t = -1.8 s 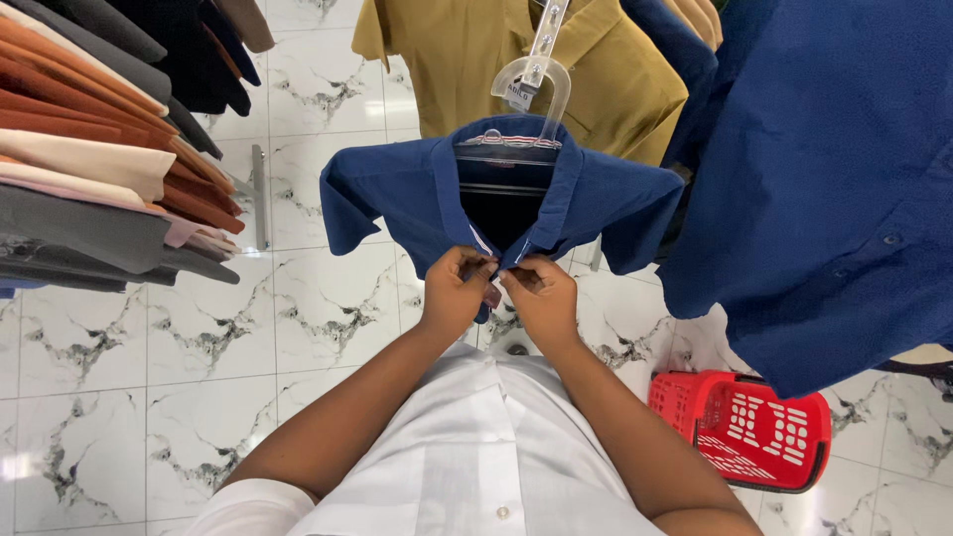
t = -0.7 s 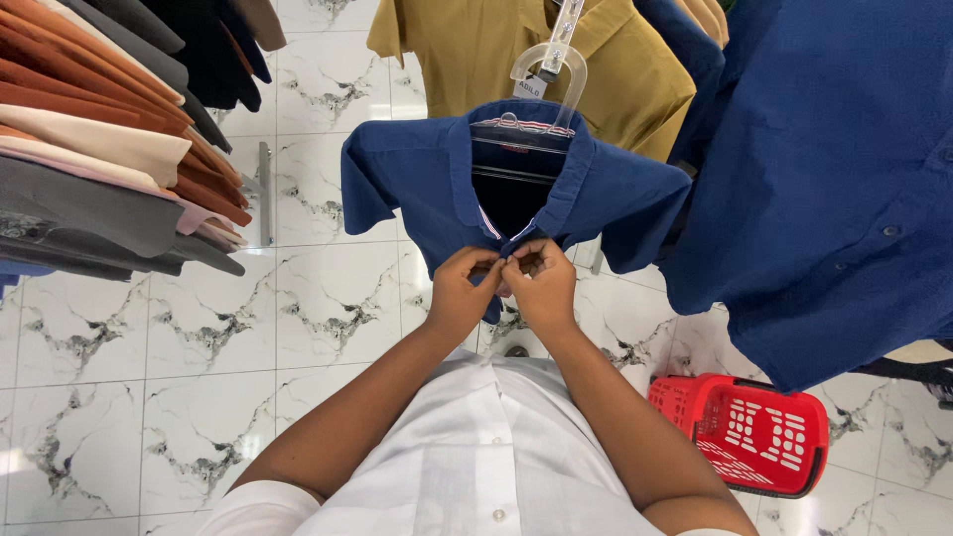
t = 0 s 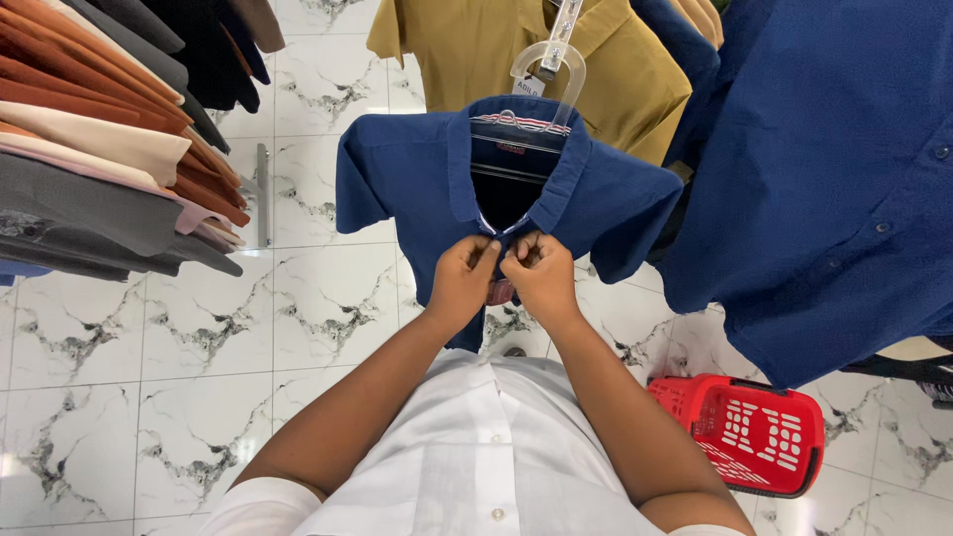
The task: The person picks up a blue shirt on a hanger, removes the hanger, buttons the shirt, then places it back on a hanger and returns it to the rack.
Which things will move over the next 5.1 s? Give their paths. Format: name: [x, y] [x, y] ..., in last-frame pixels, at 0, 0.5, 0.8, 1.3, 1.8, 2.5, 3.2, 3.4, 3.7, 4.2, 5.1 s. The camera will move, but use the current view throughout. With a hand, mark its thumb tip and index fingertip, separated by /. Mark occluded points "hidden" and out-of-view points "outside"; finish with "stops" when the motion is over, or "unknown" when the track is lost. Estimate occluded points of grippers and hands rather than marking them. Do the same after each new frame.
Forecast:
left hand: [490, 243]/[501, 253] [486, 243]/[500, 259] [498, 244]/[503, 254] [497, 255]/[500, 261] [494, 232]/[483, 225] [500, 213]/[501, 220] [508, 209]/[518, 219] [510, 210]/[516, 219] [509, 202]/[511, 214] [508, 199]/[518, 212] [514, 204]/[524, 215]
right hand: [510, 256]/[521, 258] [513, 255]/[533, 263] [513, 255]/[538, 268] [506, 247]/[521, 243] [533, 232]/[537, 236] [529, 231]/[524, 233] [525, 221]/[521, 217] [527, 222]/[522, 220] [526, 215]/[518, 209] [508, 215]/[506, 217] [535, 217]/[529, 219]

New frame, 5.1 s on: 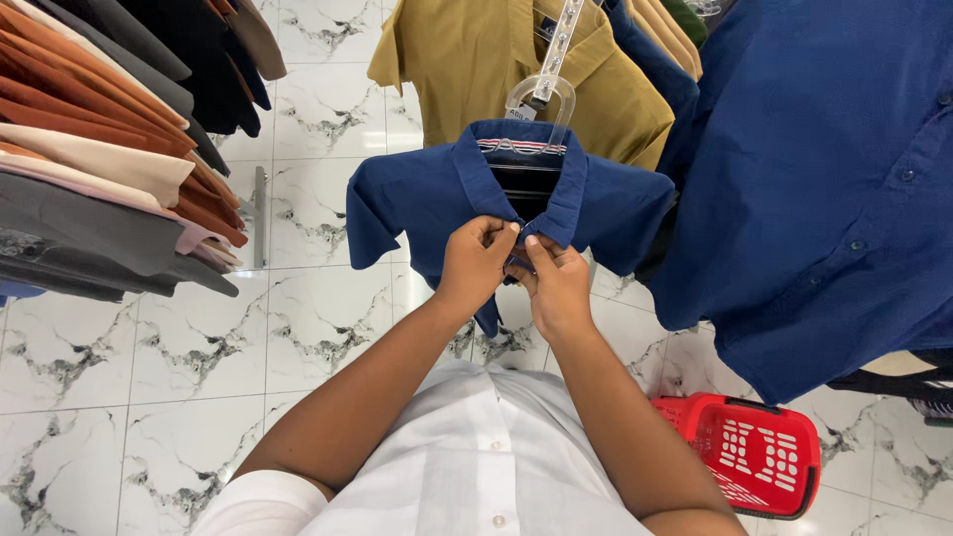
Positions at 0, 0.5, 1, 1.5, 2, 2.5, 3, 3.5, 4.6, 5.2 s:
left hand: [508, 223]/[518, 234] [517, 228]/[525, 235] [521, 225]/[530, 229] [529, 235]/[527, 224] [522, 227]/[520, 230] [515, 226]/[516, 237] [501, 218]/[508, 229] [512, 226]/[514, 235] [506, 139]/[487, 102] [475, 133]/[443, 141]
right hand: [529, 236]/[523, 237] [534, 236]/[525, 237] [537, 231]/[533, 236] [530, 231]/[528, 233] [532, 232]/[528, 235] [526, 235]/[528, 235] [532, 233]/[522, 243] [525, 233]/[520, 236] [542, 149]/[567, 125] [544, 156]/[546, 149]

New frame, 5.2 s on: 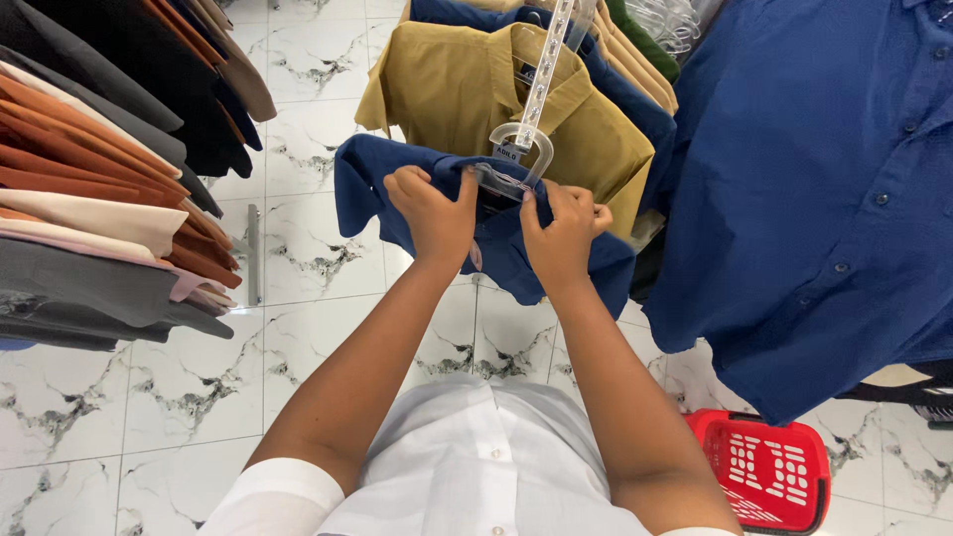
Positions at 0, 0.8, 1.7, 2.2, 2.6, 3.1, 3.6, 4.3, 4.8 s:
blue short-sleeved shirt on a clear hanger: [494, 231] [487, 254] [497, 257] [495, 239] [490, 246] [501, 240] [479, 235] [470, 235] [520, 276]
left hand: [464, 174]/[432, 184] [450, 208]/[418, 183] [472, 220]/[480, 167] [376, 197]/[378, 174] [272, 250]/[281, 248] [386, 163]/[372, 144] [307, 255]/[293, 271] [311, 193]/[346, 200] [418, 195]/[419, 214]
right hand: [532, 194]/[533, 186] [524, 205]/[528, 196] [550, 242]/[563, 184] [601, 238]/[633, 214] [670, 301]/[667, 301] [635, 245]/[643, 237] [621, 330]/[612, 345] [546, 265]/[558, 259] [613, 337]/[605, 339]

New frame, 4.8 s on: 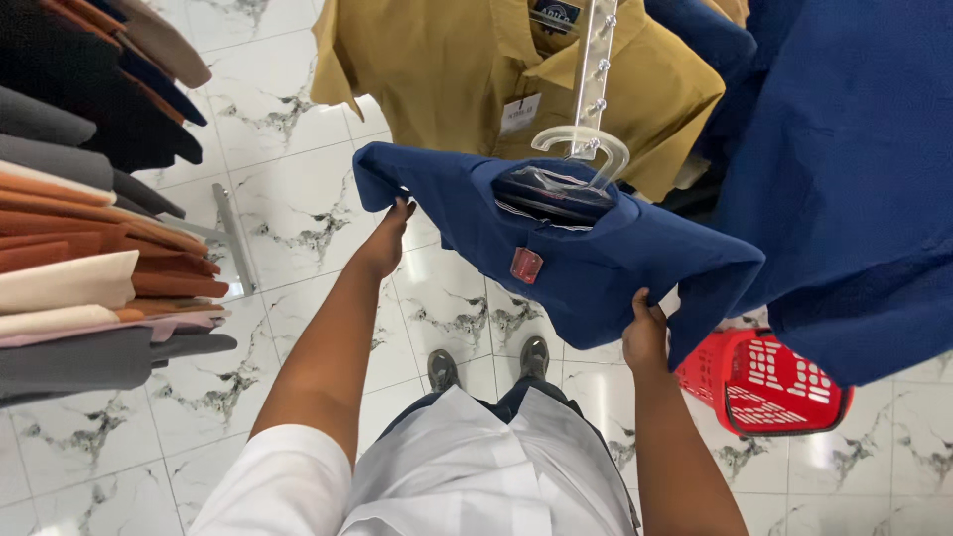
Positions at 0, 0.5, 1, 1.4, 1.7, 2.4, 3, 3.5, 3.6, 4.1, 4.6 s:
blue short-sleeved shirt on a clear hanger: [536, 250] [525, 260] [489, 271] [489, 286] [491, 286] [523, 361] [524, 385] [536, 401] [546, 438] [540, 402] [532, 361]
left hand: [403, 182]/[407, 194] [433, 251]/[426, 235] [370, 296]/[371, 286] [342, 325]/[349, 322] [371, 386]/[380, 373] [385, 494]/[390, 481] [383, 533]/[398, 529] outside outside outside [409, 530]/[403, 517]
right hand: [644, 298]/[634, 297] [621, 320]/[603, 323] [589, 325]/[588, 319] [617, 342]/[605, 343] [586, 370]/[575, 385] [661, 436]/[660, 442] [673, 445]/[672, 463] [664, 531]/[663, 511] outside/[683, 520] [663, 506]/[669, 499] [657, 469]/[659, 448]

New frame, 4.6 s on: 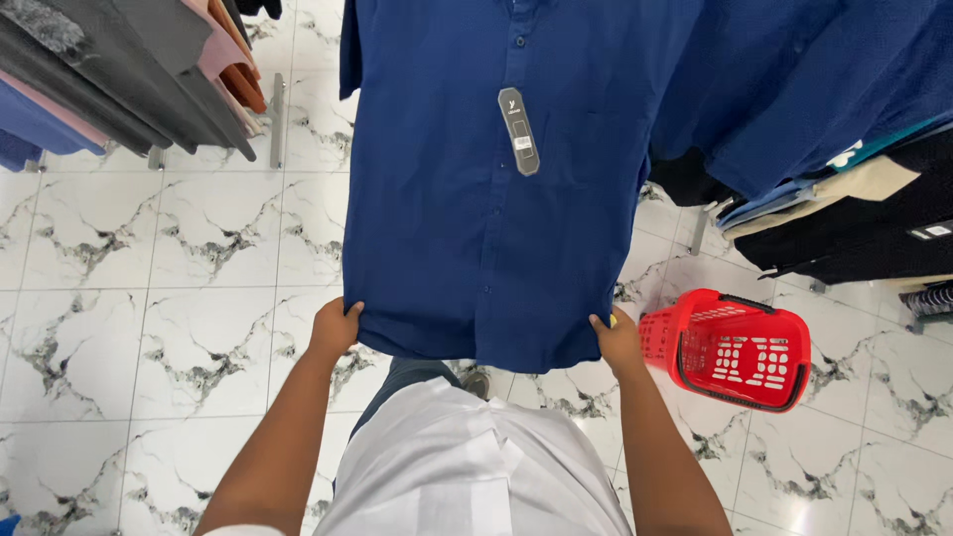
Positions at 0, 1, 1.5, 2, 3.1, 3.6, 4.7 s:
blue short-sleeved shirt on a clear hanger: [503, 176] [499, 127] outside outside [493, 30] [503, 22] [504, 48]
left hand: [356, 301]/[354, 301] [348, 260]/[354, 268] outside outside outside outside [401, 11]/[388, 12]
right hand: [592, 314]/[598, 303] [575, 276]/[578, 273] [608, 29]/outside outside [582, 75]/[580, 65] [580, 87]/[566, 75] [595, 98]/[609, 105]

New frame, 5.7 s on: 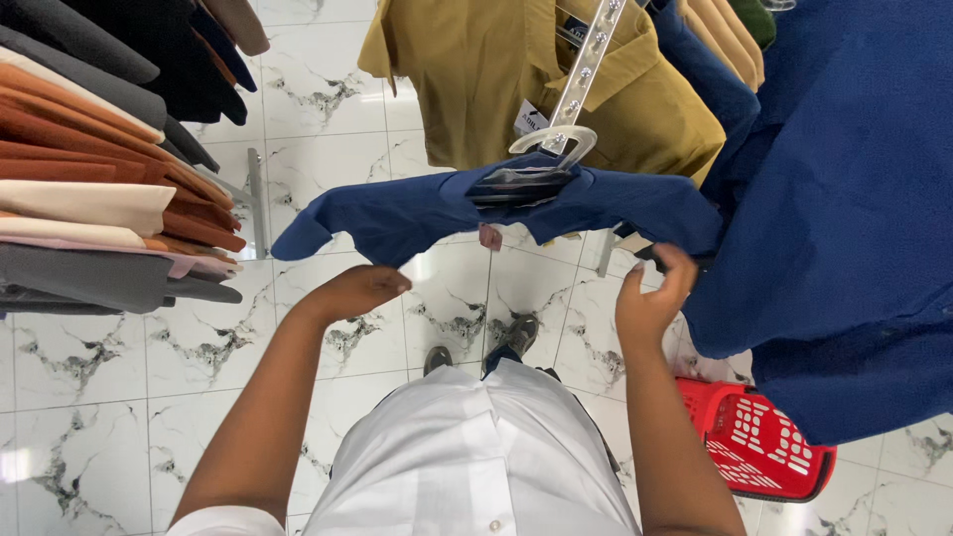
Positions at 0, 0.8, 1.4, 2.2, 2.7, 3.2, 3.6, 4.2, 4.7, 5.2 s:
blue short-sleeved shirt on a clear hanger: [499, 208] [517, 247] [597, 281] [598, 132] [590, 136] [551, 129] [538, 147] [545, 97] [547, 102] [556, 103]
left hand: [406, 287]/[410, 285] [421, 182]/[422, 177] [665, 55]/[620, 1] [602, 50]/[576, 12] [655, 19]/[599, 13] [419, 35]/[423, 7] [313, 101]/[330, 104] [486, 19]/outside [547, 13]/[547, 8] [557, 17]/[548, 13]
right hand: [641, 267]/[655, 248] [616, 230]/[629, 227] [667, 255]/[670, 240] [684, 99]/[685, 89] [653, 95]/[661, 88] [710, 160]/[710, 165] [706, 246]/[702, 264] [664, 122]/[689, 100] [646, 71]/[645, 76] [649, 71]/[650, 77]

